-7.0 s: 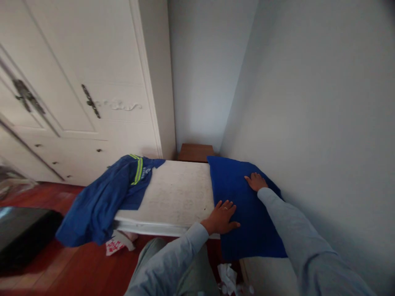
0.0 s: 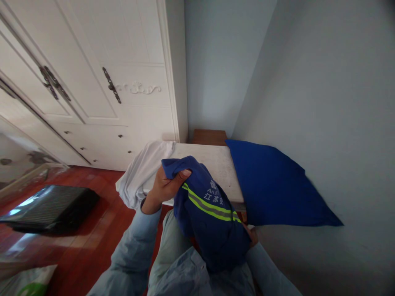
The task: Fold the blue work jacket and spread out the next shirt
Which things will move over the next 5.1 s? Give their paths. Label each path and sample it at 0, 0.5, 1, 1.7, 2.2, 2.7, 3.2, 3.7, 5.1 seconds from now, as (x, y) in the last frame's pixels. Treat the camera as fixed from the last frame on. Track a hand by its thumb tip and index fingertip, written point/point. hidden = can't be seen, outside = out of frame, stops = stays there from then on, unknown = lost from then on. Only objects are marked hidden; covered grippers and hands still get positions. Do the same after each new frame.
blue work shirt with reflective stripe: (209, 215) (207, 211) (201, 210) (196, 212) (192, 218) (195, 195) (201, 208) (204, 213) (196, 186)
left hand: (190, 170)/(186, 178) (177, 160)/(180, 147) (157, 158)/(164, 159) (164, 168)/(164, 168) (155, 181)/(157, 185) (146, 186)/(144, 197) (188, 185)/(181, 171) (187, 183)/(189, 178) (160, 131)/(165, 127)

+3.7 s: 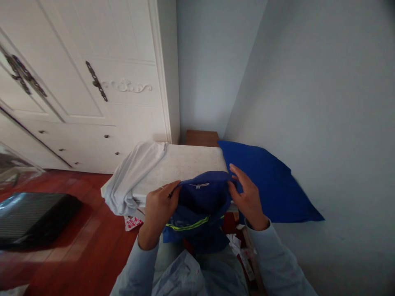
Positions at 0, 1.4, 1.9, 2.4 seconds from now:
blue work shirt with reflective stripe: (197, 218) (190, 192) (170, 187) (176, 193)
left hand: (180, 187)/(182, 182) (151, 134)/(157, 129) (98, 118)/(96, 103) (23, 106)/(35, 94)
right hand: (228, 183)/(226, 169) (244, 150)/(221, 143) (185, 212)/(176, 194) (221, 176)/(220, 178)

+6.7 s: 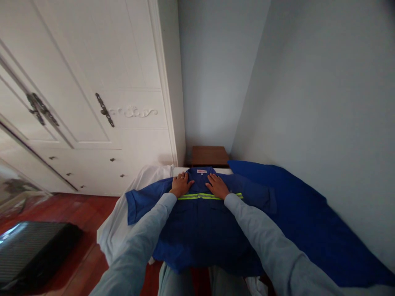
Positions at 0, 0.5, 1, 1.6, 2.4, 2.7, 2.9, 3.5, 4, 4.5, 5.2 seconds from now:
left hand: (193, 180)/(188, 173) (194, 176)/(190, 167) (196, 170)/(198, 169) (196, 167)/(196, 168) (204, 172)/(207, 169) (203, 171)/(204, 170) (204, 169)/(205, 169) (201, 171)/(198, 166) (196, 175)/(192, 168) (191, 173)/(187, 168) (184, 169)/(184, 166)
right hand: (206, 183)/(207, 176) (208, 182)/(208, 176) (208, 171)/(211, 166) (212, 170)/(212, 167) (213, 169)/(211, 169) (212, 170)/(210, 165) (210, 169)/(208, 169) (217, 169)/(216, 171) (208, 167)/(210, 163) (210, 172)/(216, 166) (213, 173)/(213, 170)

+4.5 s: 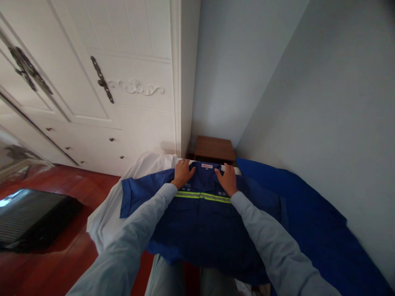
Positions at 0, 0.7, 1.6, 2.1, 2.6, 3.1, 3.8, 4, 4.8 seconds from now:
left hand: (194, 167)/(190, 161) (187, 161)/(187, 158) (193, 173)/(196, 174) (195, 175)/(195, 164) (195, 173)/(192, 163) (196, 163)/(193, 169) (198, 165)/(195, 157) (203, 173)/(200, 163) (196, 171)/(192, 161)
right hand: (216, 168)/(224, 163) (219, 170)/(219, 166) (221, 173)/(216, 161) (222, 172)/(217, 173) (215, 168)/(216, 168) (218, 170)/(220, 168) (220, 165)/(219, 161) (207, 173)/(208, 165) (213, 175)/(217, 166)

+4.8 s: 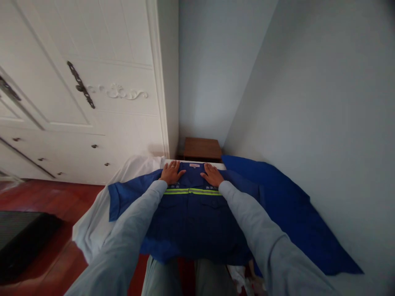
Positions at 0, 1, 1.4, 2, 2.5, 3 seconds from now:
left hand: (184, 171)/(180, 162) (128, 183)/(125, 182) (129, 177)/(124, 176) (155, 189)/(153, 177) stops
right hand: (201, 173)/(204, 164) (255, 181)/(253, 179) (259, 178)/(257, 177) (250, 201)/(250, 199) (227, 190)/(229, 181) (238, 192)/(243, 186)

